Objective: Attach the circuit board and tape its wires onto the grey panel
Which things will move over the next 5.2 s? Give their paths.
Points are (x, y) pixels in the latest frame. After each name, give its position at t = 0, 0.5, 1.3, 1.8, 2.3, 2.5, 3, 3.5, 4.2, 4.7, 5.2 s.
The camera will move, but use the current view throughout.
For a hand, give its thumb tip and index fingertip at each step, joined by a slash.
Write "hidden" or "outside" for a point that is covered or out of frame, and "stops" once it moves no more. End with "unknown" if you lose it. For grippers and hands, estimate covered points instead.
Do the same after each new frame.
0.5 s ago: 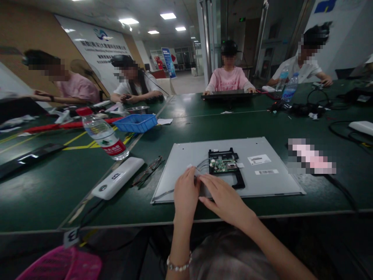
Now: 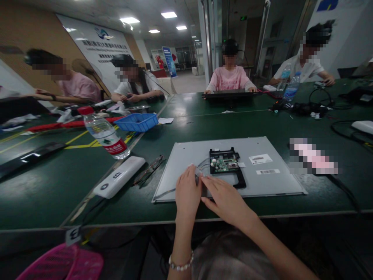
long white tape strip: (198, 173) (197, 172) (196, 171) (194, 167) (193, 165) stops
short white tape piece: (242, 164) (242, 164) (242, 164) (241, 163) (241, 163) (247, 162) (253, 160) stops
left hand: (200, 176)/(198, 168) (199, 177)/(198, 167) (197, 175)/(190, 162) (206, 181)/(208, 174) (196, 174)/(200, 170) (191, 172)/(195, 170) (194, 174)/(194, 168) (196, 176)/(193, 167) (197, 176)/(193, 166) (204, 169)/(204, 159) (210, 144)/(214, 143)
right hand: (205, 199)/(199, 179) (206, 197)/(200, 179) (209, 195)/(200, 181) (247, 168)/(239, 160) (244, 166)/(241, 163) (250, 161)/(247, 160) (244, 153)/(241, 146) (220, 148)/(217, 149) stops

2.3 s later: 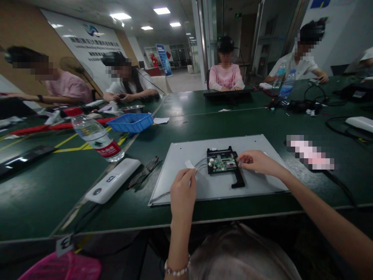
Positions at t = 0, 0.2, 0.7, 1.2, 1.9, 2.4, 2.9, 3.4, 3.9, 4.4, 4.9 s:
short white tape piece: (240, 163) (246, 161) (251, 159) stops
left hand: (193, 176)/(198, 172) (189, 174)/(193, 171) (192, 176)/(192, 169) (194, 178)/(191, 168) (195, 178)/(191, 168) (202, 170)/(201, 160) (207, 144)/(211, 143) (206, 147)/(209, 148) (207, 148)/(210, 150) stops
right hand: (242, 165)/(239, 163) (248, 160)/(245, 160) (242, 152)/(238, 145) (217, 148)/(214, 149) (216, 149)/(214, 151) (217, 148)/(215, 147) (217, 148)/(215, 150) (222, 143)/(218, 145) (220, 147)/(219, 146) (218, 144)/(218, 145) (216, 149)/(215, 151)

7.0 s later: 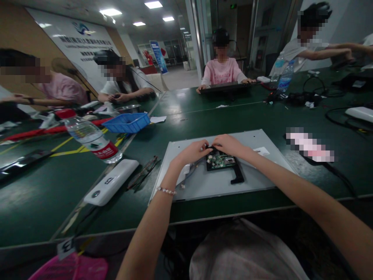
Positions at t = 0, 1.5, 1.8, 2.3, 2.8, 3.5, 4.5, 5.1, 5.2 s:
short white tape piece: hidden (249, 152) (249, 153) (240, 153) (237, 158) stops
left hand: (212, 149)/(210, 148) (218, 151)/(223, 148) (225, 157)/(230, 153) (223, 156)/(230, 151) (234, 161)/(238, 158) (232, 162)/(239, 160) (192, 145)/(189, 147) (188, 152)/(190, 154) (190, 152)/(191, 153)
right hand: (215, 146)/(213, 148) (250, 150)/(245, 147) (250, 150)/(249, 148) (243, 153)/(242, 152) (239, 159)/(239, 158) (241, 159)/(239, 157) (238, 151)/(237, 154) stops

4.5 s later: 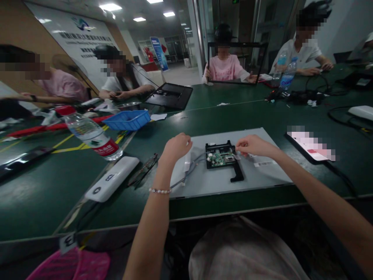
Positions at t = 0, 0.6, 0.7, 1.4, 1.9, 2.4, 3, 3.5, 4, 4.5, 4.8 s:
long white tape strip: (188, 161) (190, 162) (191, 162) (195, 163) (196, 166) stops
left hand: (192, 143)/(189, 145) (188, 150)/(190, 152) (190, 150)/(191, 151) (191, 149)/(192, 150) (196, 165)/(194, 162) (197, 165)/(192, 163) (190, 163)/(193, 164) (195, 165)/(191, 163) (196, 163)/(191, 163) (190, 161)/(188, 162) (191, 159)/(189, 155)
right hand: (238, 150)/(237, 153) (237, 147)/(236, 151) (237, 147)/(236, 150) (222, 154)/(216, 152) (203, 189)/(199, 178) (202, 187)/(199, 177) (203, 190)/(203, 183) (203, 184)/(201, 180) (202, 187)/(201, 182) (205, 187)/(203, 186) (209, 179)/(205, 180)

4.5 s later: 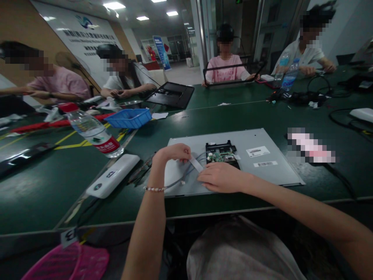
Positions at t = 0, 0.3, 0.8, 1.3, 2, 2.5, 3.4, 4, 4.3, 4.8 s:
long white tape strip: (196, 164) (196, 164) (189, 159) (179, 158) hidden hidden hidden hidden hidden hidden
short white tape piece: (237, 157) (237, 157) (237, 157) (238, 155) (249, 150) stops
small white tape square: hidden (186, 149) (182, 147) (180, 143) (214, 141) (213, 139) (212, 134) stops
left hand: (190, 160)/(187, 161) (191, 158)/(190, 154) (182, 153)/(184, 153) (179, 148)/(181, 144) (216, 143)/(214, 142) (215, 134)/(214, 136) (206, 140)/(204, 134) (204, 138)/(204, 132) (204, 139)/(204, 133) (201, 134)/(204, 128)
right hand: (204, 185)/(202, 185) (208, 178)/(204, 178) (230, 144)/(224, 142) (239, 155)/(235, 152) (253, 147)/(253, 149) (251, 143)/(254, 146) (231, 141)/(228, 132) (229, 139)/(226, 132) (229, 140)/(227, 133) (244, 145)/(238, 142)

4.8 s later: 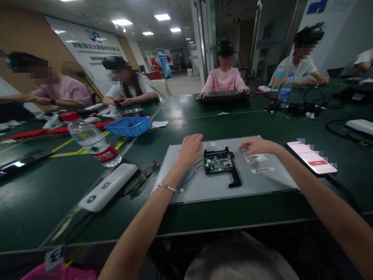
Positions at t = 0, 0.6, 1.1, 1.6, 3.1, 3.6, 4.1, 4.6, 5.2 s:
long white tape strip: hidden hidden (176, 164) (176, 164) (176, 166) (183, 167) (190, 172) (192, 176) (191, 176)
short white tape piece: (248, 159) (243, 156) (237, 161) (236, 163) stops
left hand: (202, 144)/(205, 138) (210, 150)/(213, 147) (227, 164)/(232, 159) (230, 170)/(235, 165) (181, 158)/(181, 158) (180, 154)/(182, 153) (193, 165)/(195, 164) (189, 176)/(189, 177) (190, 180)/(185, 175)
right hand: (245, 155)/(240, 152) (245, 156)/(243, 154) (241, 160)/(238, 159) (238, 162)/(235, 160) (227, 153)/(227, 157) (222, 155)/(219, 157) (204, 196)/(194, 182) (202, 203)/(195, 187) (199, 203)/(193, 189)

